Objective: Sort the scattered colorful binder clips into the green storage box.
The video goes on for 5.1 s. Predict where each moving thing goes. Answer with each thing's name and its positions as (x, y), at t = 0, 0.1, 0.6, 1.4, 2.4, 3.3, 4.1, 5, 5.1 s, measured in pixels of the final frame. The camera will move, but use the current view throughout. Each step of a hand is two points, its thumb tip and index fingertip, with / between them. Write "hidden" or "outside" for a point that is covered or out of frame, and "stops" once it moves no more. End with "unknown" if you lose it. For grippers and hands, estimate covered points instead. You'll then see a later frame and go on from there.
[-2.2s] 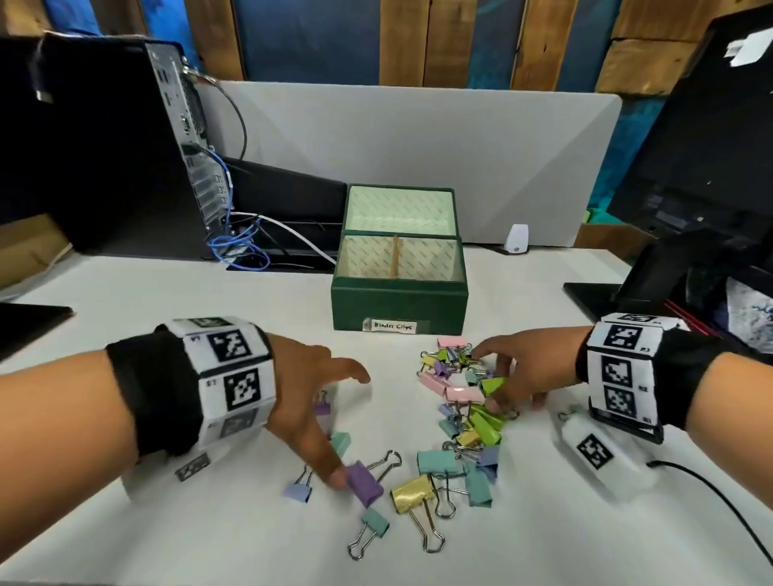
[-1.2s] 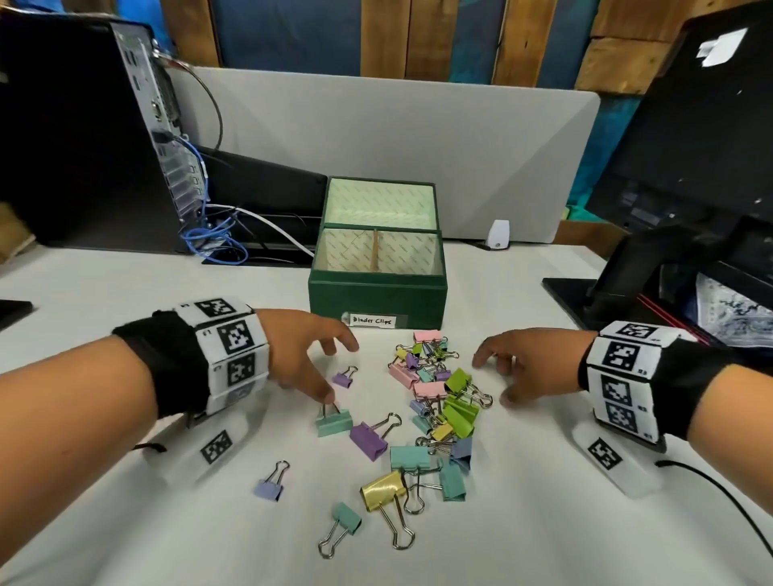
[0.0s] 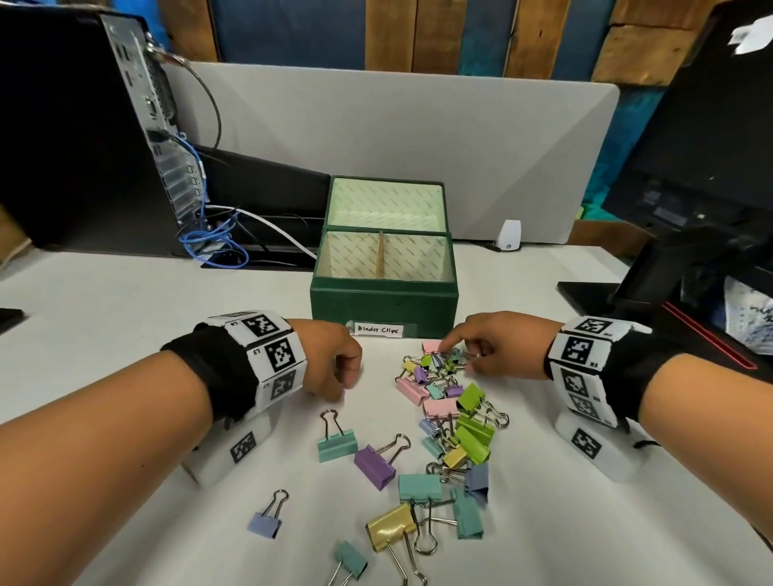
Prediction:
pink binder clip: (411, 390) (411, 390) (411, 390) (386, 383) (381, 378) stops
small light blue binder clip: hidden hidden hidden hidden hidden (417, 314) (293, 234) (357, 253) (355, 256)
small pink binder clip: hidden hidden hidden hidden (443, 355) (415, 337) (309, 259) (334, 237) (337, 235)
small lime green binder clip: hidden hidden hidden (456, 382) (471, 380) (479, 310) hidden hidden hidden
left hand: (345, 394)/(355, 386) (345, 397)/(351, 385) (403, 363)/(414, 359) (409, 368)/(424, 363) (374, 245)/(386, 234) (416, 292)/(433, 293) (280, 215)/(281, 205) (347, 238)/(353, 237) (345, 239)/(352, 238)
right hand: (461, 363)/(433, 348) (458, 371)/(441, 358) (461, 362)/(458, 359) (457, 383)/(476, 367) (476, 379)/(473, 370) (481, 313)/(489, 301) (323, 221)/(316, 229) (357, 264)/(358, 252) (361, 256)/(357, 249)

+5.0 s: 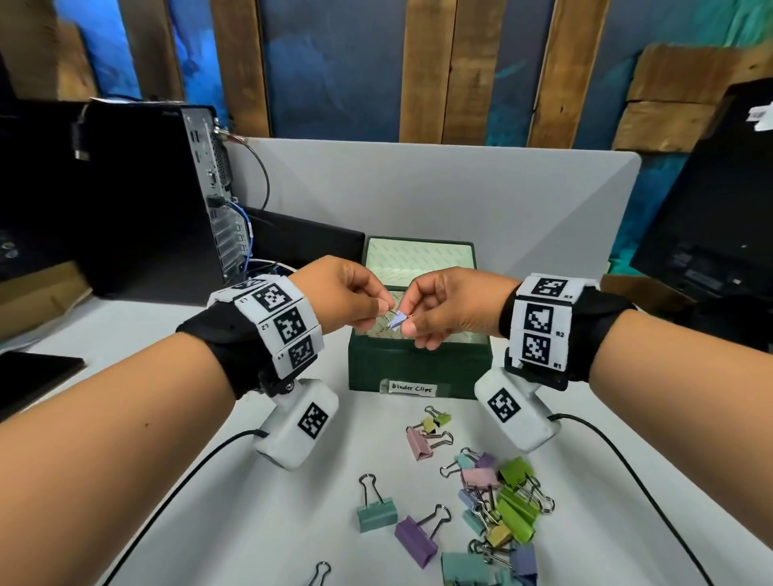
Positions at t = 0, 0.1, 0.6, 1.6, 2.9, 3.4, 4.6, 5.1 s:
small pink binder clip: (376, 304) (379, 301) (391, 291) hidden hidden hidden hidden hidden
small purple binder clip: (486, 460) (486, 460) (486, 460) (486, 460) (484, 453) (485, 431) (411, 278) hidden
left hand: (388, 304)/(394, 304) (386, 305)/(394, 305) (395, 288)/(386, 276) (392, 300)/(389, 293) (435, 426)/(465, 408) (414, 427)/(430, 422) (373, 328)/(379, 321) (387, 295)/(388, 290)
right hand: (398, 330)/(399, 318) (401, 322)/(398, 315) (396, 289)/(402, 295) (429, 295)/(420, 282) (476, 462)/(460, 450) (483, 436)/(467, 433) (406, 284)/(396, 275) (459, 381)/(446, 370)

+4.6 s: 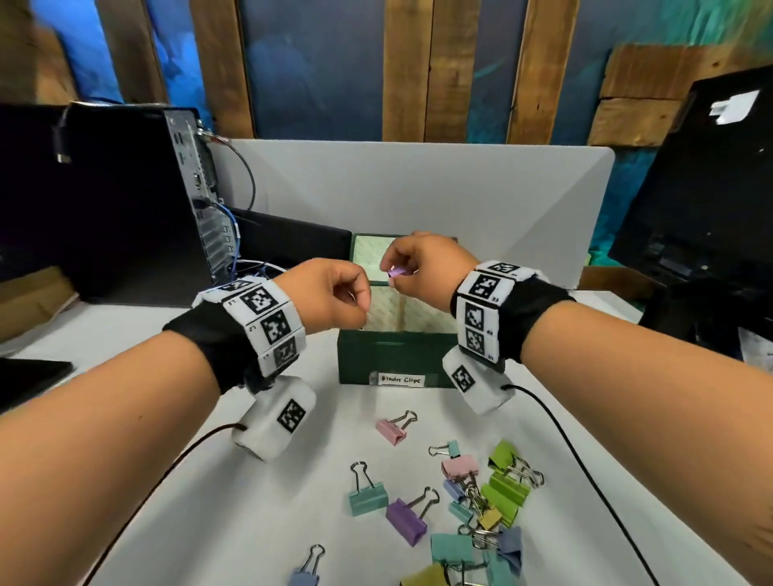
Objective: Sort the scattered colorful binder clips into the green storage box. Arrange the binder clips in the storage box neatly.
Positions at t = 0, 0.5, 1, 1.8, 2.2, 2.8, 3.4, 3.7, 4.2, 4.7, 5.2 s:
left hand: (361, 320)/(366, 313) (373, 289)/(375, 284) (381, 318)/(373, 314) (388, 332)/(378, 284) (385, 360)/(374, 273) (381, 375)/(373, 273) (381, 370)/(369, 273) (381, 367)/(369, 273) (381, 368)/(370, 273) stops
right hand: (391, 277)/(382, 269) (444, 369)/(432, 359) (452, 421)/(434, 423) (455, 353)/(436, 335) (460, 355)/(445, 344) (375, 332)/(369, 320) (387, 368)/(346, 307) (383, 381)/(356, 305) (436, 301)/(436, 298) (396, 379)/(368, 316) (391, 374)/(350, 304)

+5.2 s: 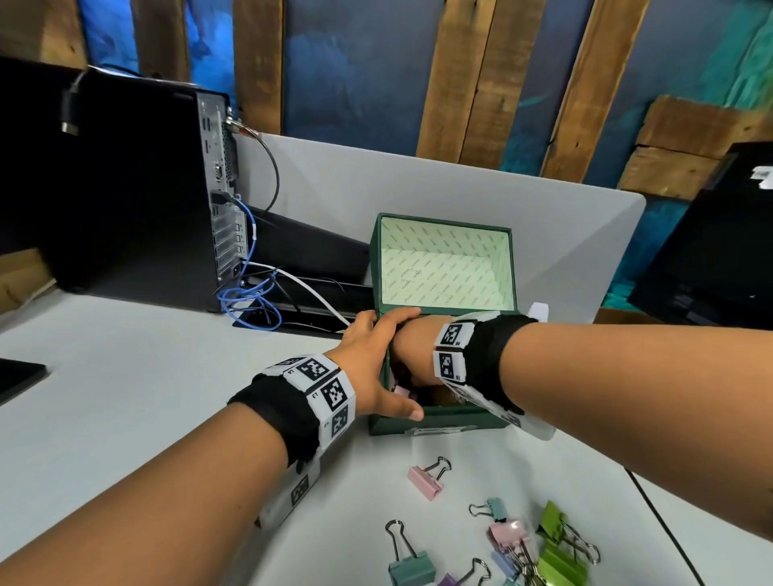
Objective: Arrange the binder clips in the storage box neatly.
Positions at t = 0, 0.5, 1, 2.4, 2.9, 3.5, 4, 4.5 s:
green storage box: (442, 356) (443, 358) (449, 361) (453, 361) (465, 365) stops
left hand: (419, 413)/(415, 305) (420, 414)/(415, 308) (423, 416)/(417, 307) (421, 419)/(422, 308) (428, 434)/(439, 317) (416, 445)/(440, 336) (415, 442)/(436, 333) (415, 437)/(429, 329)
right hand: (430, 416)/(382, 329) (431, 443)/(400, 342) (470, 344)/(465, 341) (444, 399)/(443, 390) (485, 359)/(471, 351) (483, 382)/(456, 383) (424, 473)/(411, 361) (436, 464)/(443, 362)

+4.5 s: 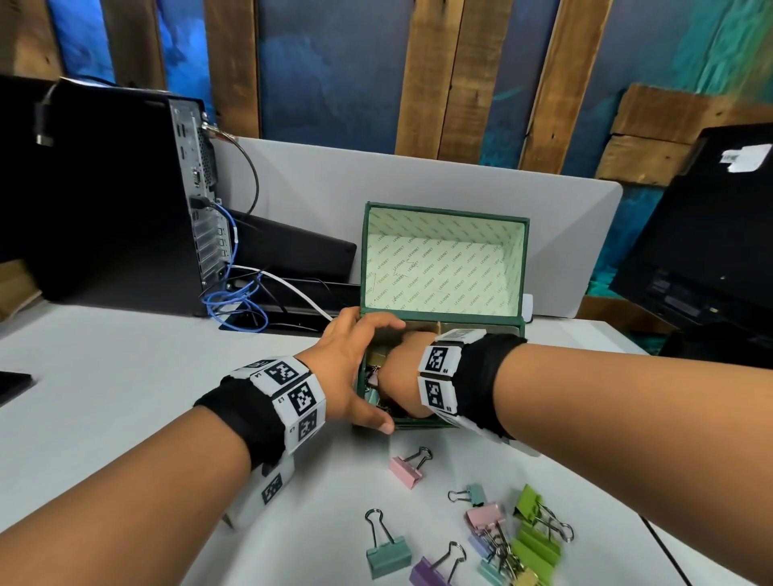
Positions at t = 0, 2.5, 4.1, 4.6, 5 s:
right hand: (412, 453)/(418, 353) (410, 459)/(426, 368) (397, 410)/(382, 383) (397, 445)/(383, 346) (402, 444)/(379, 342)

